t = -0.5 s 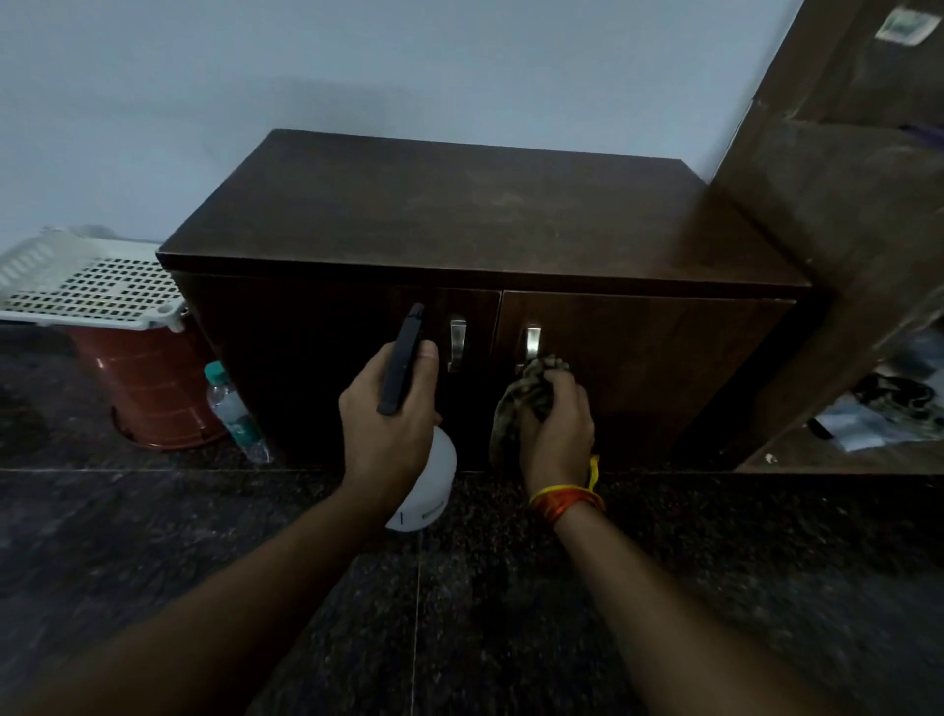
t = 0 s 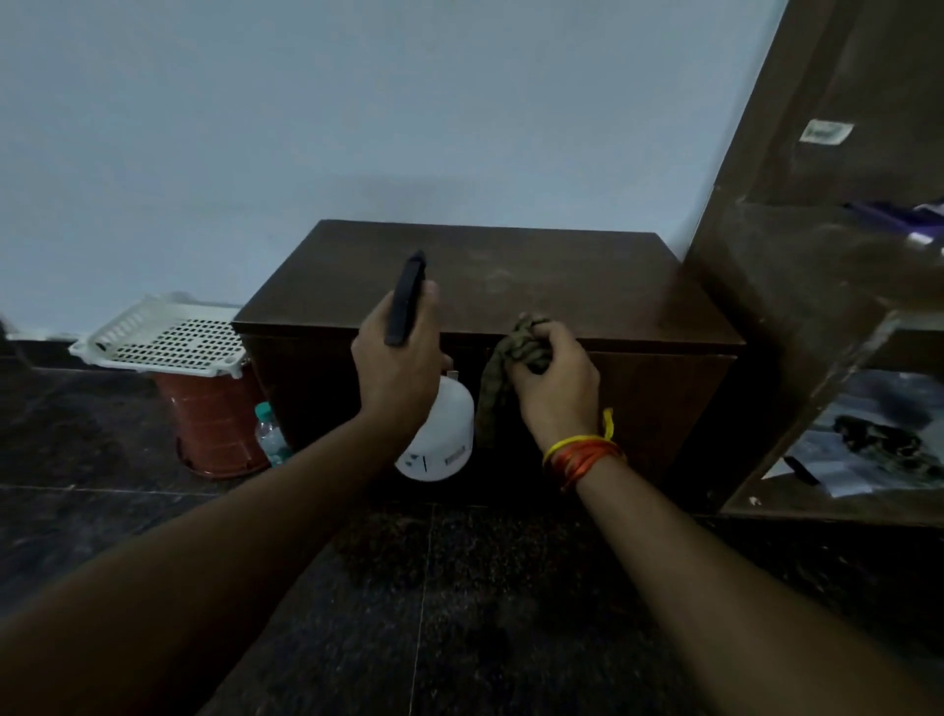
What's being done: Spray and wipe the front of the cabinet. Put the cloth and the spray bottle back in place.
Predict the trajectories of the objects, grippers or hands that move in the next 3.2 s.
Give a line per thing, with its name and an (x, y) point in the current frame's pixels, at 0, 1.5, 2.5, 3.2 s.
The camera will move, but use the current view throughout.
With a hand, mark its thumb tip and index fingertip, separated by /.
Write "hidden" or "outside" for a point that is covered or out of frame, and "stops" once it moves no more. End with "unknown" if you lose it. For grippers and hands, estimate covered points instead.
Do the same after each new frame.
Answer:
white spray bottle with black trigger: (425, 384) (25, 84) (83, 217) (123, 271)
dark green patterned cloth: (510, 362) (213, 154) (189, 272) (212, 321)
left hand: (428, 282)/(440, 314) (53, 21)/(65, 30) (102, 194)/(104, 197) (132, 244)/(143, 258)
right hand: (513, 358)/(524, 334) (211, 141)/(240, 135) (189, 273)/(201, 263) (207, 324)/(227, 314)

